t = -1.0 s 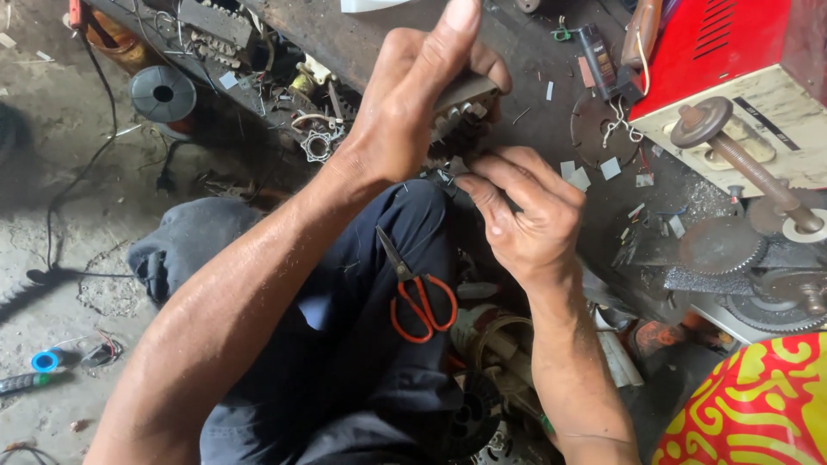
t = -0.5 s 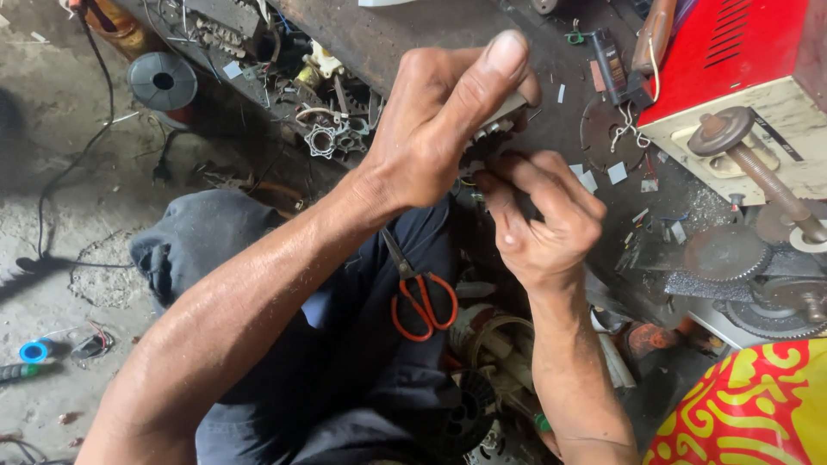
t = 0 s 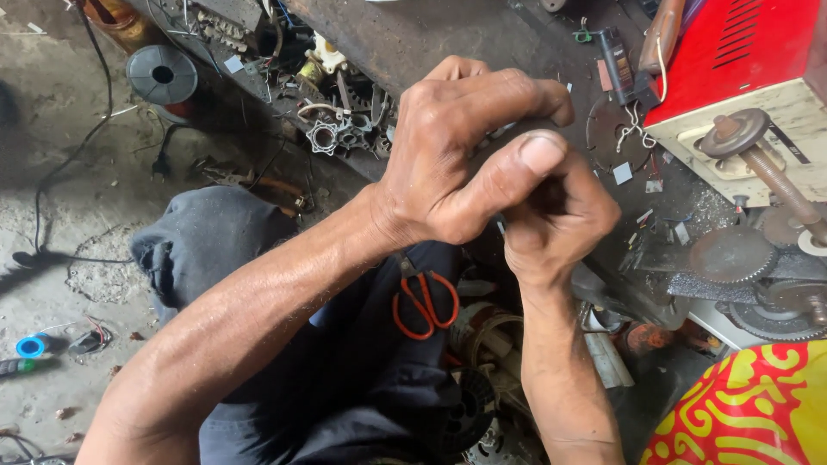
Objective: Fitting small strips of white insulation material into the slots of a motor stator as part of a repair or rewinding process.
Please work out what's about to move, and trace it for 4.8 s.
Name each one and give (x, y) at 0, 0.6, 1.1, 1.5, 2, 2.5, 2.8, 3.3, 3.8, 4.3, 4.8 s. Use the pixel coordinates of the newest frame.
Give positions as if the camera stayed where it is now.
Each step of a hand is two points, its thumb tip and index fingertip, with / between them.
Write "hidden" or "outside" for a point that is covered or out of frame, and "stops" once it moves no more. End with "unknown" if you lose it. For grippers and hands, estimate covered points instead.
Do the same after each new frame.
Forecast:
grey slotted motor stator: (514, 161) (502, 160) (498, 162) (496, 153) (492, 135) (491, 135) (501, 147) (509, 155) (531, 195) (526, 204) (524, 200)
left hand: (546, 148)/(563, 124) (521, 102)/(551, 118) (522, 102)/(557, 109) (503, 79)/(546, 108) (482, 30)/(525, 122) (483, 15)/(548, 113) (492, 38)/(553, 127) (513, 70)/(558, 133) (537, 150)/(588, 182) (555, 233)/(561, 228) (552, 229)/(574, 209)
right hand: (515, 181)/(521, 175) (518, 198)/(515, 172) (516, 160)/(509, 169) (514, 168)/(510, 162) (503, 176)/(507, 174) (489, 189)/(491, 183) (516, 192)/(526, 177) (508, 180)/(512, 180) (518, 237)/(604, 146) (518, 245)/(586, 174) (517, 257)/(566, 204)

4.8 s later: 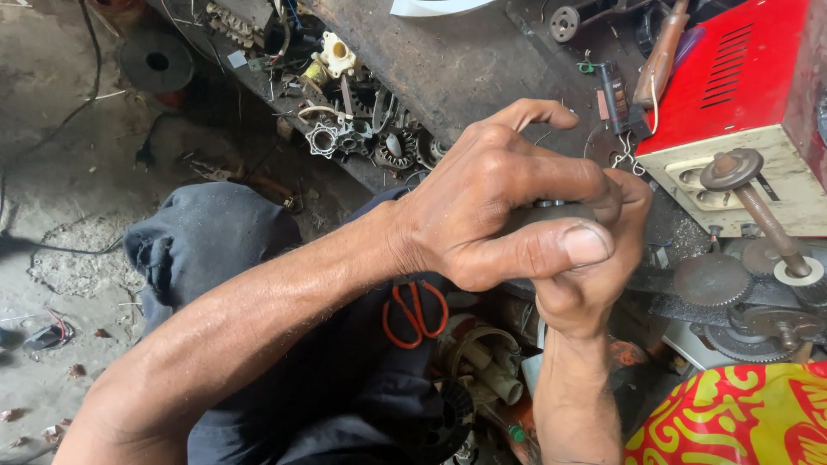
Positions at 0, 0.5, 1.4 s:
left hand: (591, 247)/(595, 228) (575, 178)/(610, 196) (579, 164)/(609, 196)
right hand: (535, 271)/(575, 223) (519, 240)/(527, 179) (523, 234)/(543, 173)

